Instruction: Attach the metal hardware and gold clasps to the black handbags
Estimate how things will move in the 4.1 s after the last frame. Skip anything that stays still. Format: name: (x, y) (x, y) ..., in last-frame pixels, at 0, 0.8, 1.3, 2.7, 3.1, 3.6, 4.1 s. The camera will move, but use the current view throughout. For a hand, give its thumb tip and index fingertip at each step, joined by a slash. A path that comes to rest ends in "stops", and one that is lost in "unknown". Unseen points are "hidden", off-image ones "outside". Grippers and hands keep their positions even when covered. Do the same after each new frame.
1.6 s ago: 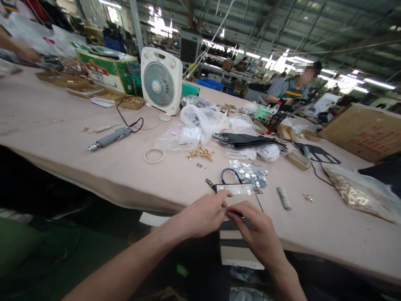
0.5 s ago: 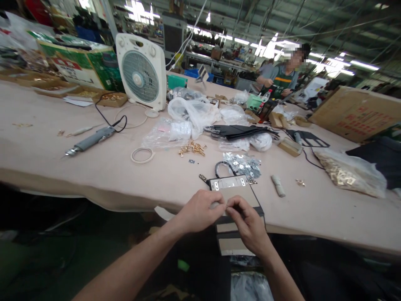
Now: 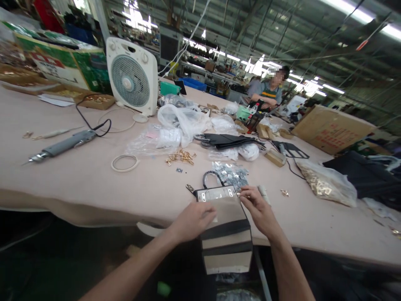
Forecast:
white tape backing strip: (152, 230) (150, 243) (149, 243) (131, 254) (137, 240) (129, 255) (134, 247)
left hand: (214, 213)/(213, 220) (216, 218)/(214, 221) (216, 219)/(216, 222) (207, 222)/(215, 214) (206, 223)/(205, 230) (202, 227)/(203, 234) (203, 226)/(208, 229)
right hand: (242, 199)/(240, 200) (230, 189)/(231, 193) (227, 193)/(227, 185) (213, 219)/(207, 219) (210, 224)/(210, 227) (207, 228)/(207, 233) (208, 226)/(207, 228)

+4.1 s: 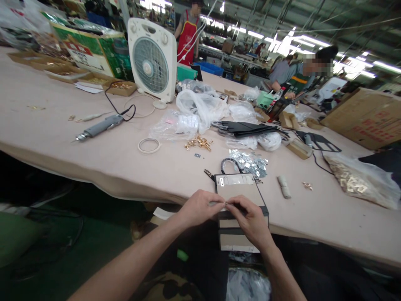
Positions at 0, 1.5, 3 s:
white tape backing strip: (164, 214) (164, 220) (168, 225)
right hand: (229, 205)/(227, 207) (235, 185)/(232, 185) (220, 179)/(220, 169)

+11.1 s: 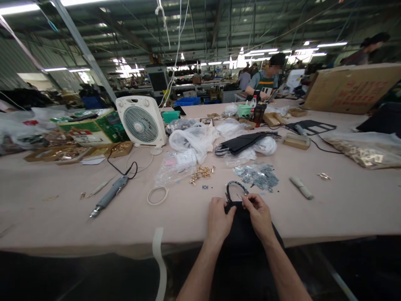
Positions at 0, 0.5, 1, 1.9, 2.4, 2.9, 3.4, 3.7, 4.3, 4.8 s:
small gold clasp fitting: (243, 196) (243, 198) (237, 200) (236, 199) (236, 201) (235, 203) (232, 201) (233, 200) (229, 201) (228, 202)
left hand: (233, 209)/(230, 209) (228, 199)/(223, 195) (227, 196)/(224, 191) (228, 198)/(226, 193) (227, 197)/(226, 193) (228, 198)/(226, 193) (227, 198)/(227, 193) (228, 198)/(227, 193) (228, 198)/(229, 195) (223, 197)/(225, 194)
right hand: (244, 199)/(245, 201) (244, 199)/(245, 197) (236, 202)/(237, 201) (235, 201)/(237, 201) (235, 202)/(236, 203) (234, 202)/(236, 203) (232, 202)/(233, 202) (232, 201)/(235, 203) (229, 202)/(231, 204) (229, 203)/(230, 199)

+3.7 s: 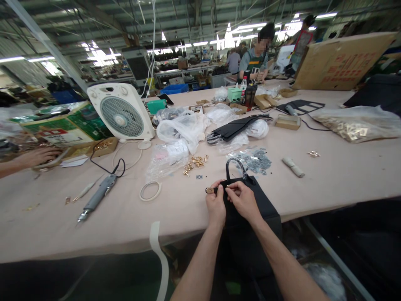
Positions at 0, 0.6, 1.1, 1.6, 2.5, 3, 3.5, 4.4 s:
black handbag panel with handle: (242, 213) (239, 216) (239, 215) (236, 203) (237, 209) (241, 203) (246, 206) (246, 206)
small gold clasp fitting: hidden hidden hidden (204, 158) (222, 154) (249, 184) (248, 186) (267, 182)
left hand: (221, 185)/(221, 180) (221, 185)/(222, 182) (217, 185)/(219, 181) (215, 187)/(221, 183) (215, 181)/(218, 182) (225, 186)/(229, 181) (248, 188)/(250, 185) (245, 185)/(246, 176)
right hand: (226, 188)/(228, 189) (223, 189)/(225, 191) (223, 191)/(224, 186) (208, 159)/(205, 157) (223, 156)/(223, 154) (255, 185)/(252, 184) (251, 187)/(248, 186) (269, 182)/(268, 181)

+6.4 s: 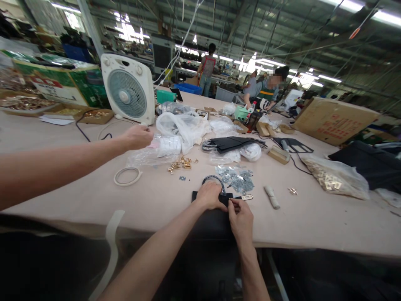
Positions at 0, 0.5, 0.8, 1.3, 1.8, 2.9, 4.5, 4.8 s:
black handbag panel with handle: (216, 221) (216, 221) (215, 221) (220, 225) (236, 226) (221, 218) (222, 206) (217, 217)
small gold clasp fitting: (230, 201) (228, 200) (228, 200) (233, 205) (251, 209) hidden hidden hidden
small gold clasp fitting: hidden hidden hidden hidden hidden hidden (175, 161) (204, 161)
left hand: (229, 211)/(220, 194) (228, 210)/(220, 195) (228, 210)/(220, 196) (232, 215)/(225, 198) (228, 208)/(223, 186) (216, 199)/(214, 195) (209, 193)/(214, 195) (204, 188)/(206, 185)
right hand: (230, 201)/(229, 201) (229, 201)/(228, 201) (230, 203)/(228, 201) (234, 207)/(240, 195) (254, 213)/(258, 202) (229, 178)/(230, 171) (177, 165)/(175, 167) (207, 162)/(207, 160)

